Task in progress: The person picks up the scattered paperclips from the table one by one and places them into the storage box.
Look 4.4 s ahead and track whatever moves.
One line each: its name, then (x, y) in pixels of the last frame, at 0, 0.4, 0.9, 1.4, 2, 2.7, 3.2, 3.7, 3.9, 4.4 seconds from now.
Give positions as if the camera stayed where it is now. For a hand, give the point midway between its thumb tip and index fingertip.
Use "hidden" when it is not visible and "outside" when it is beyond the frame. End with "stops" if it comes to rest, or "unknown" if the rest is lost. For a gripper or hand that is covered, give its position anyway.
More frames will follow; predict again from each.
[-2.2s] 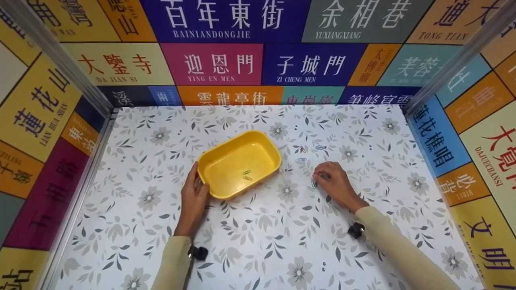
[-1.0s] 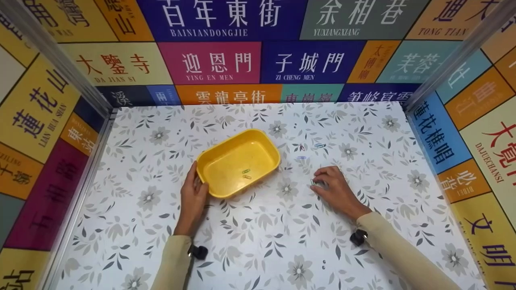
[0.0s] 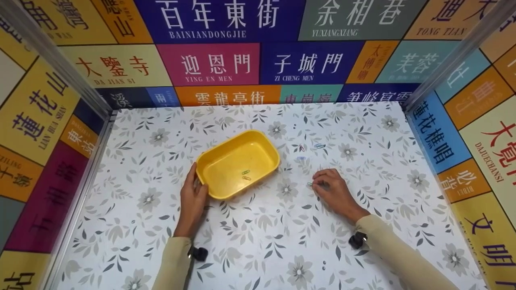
green paperclip: (310, 184) (310, 184) (310, 180) (308, 179) (304, 179) (298, 176) (294, 175) (288, 171) (287, 170) (284, 168)
right hand: (318, 182) (318, 181) (318, 178) (317, 177) (312, 176) (307, 175) (303, 172) (298, 170) (295, 169) (292, 167)

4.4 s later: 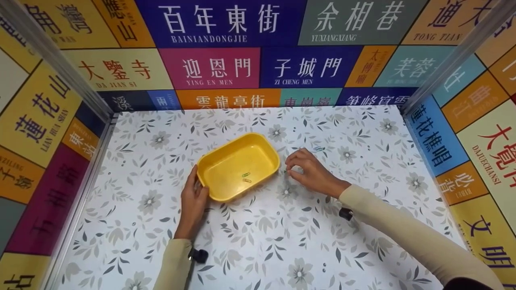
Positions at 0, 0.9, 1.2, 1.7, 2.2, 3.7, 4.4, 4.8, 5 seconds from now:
green paperclip: (284, 171) (280, 169) (278, 169) (275, 168) (270, 170) (258, 168) (251, 172) (251, 175) (251, 176)
right hand: (292, 169) (287, 167) (286, 167) (283, 167) (278, 167) (266, 164) (259, 167) stops

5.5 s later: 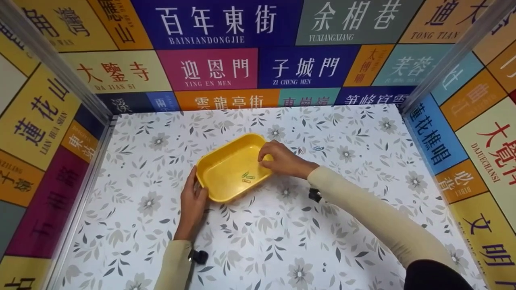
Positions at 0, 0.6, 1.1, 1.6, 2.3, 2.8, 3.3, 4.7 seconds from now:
right hand: (265, 160) (277, 163) (283, 165) (291, 168) (301, 174) (304, 179) (306, 184) (308, 189)

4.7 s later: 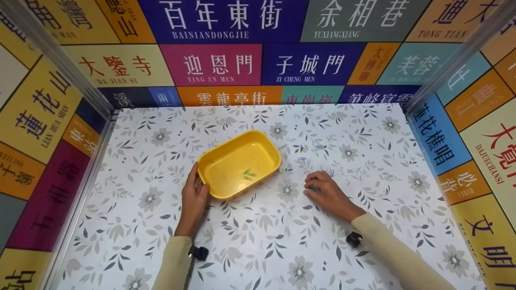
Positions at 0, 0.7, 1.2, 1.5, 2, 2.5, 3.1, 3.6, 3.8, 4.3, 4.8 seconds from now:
pale pink paperclip: (305, 188) (304, 187) (304, 187) (305, 186) (305, 184) (303, 178) (297, 172) (292, 171) (289, 170) (285, 169) (281, 167)
right hand: (310, 187) (311, 185) (311, 185) (312, 184) (312, 182) (311, 176) (305, 170) (300, 168) (298, 168) (294, 167) (289, 165)

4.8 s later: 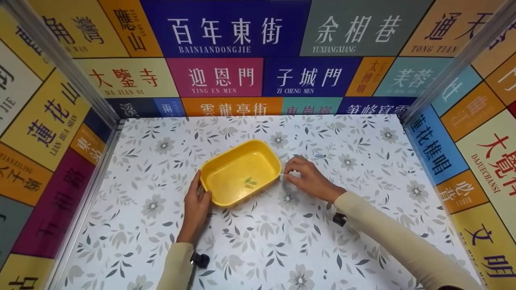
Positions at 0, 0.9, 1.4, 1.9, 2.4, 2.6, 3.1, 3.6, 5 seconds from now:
pale pink paperclip: (281, 175) (275, 174) (271, 174) (265, 174) (262, 173) (260, 174) (256, 175) (253, 178) hidden
right hand: (289, 174) (282, 173) (279, 173) (273, 173) (269, 171) (268, 171) (264, 173) (259, 174) (284, 164)

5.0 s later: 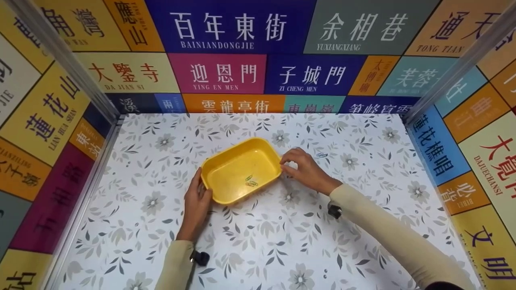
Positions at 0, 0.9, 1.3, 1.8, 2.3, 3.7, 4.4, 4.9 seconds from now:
right hand: (285, 163) (305, 163) (312, 166) (317, 164) (314, 165) stops

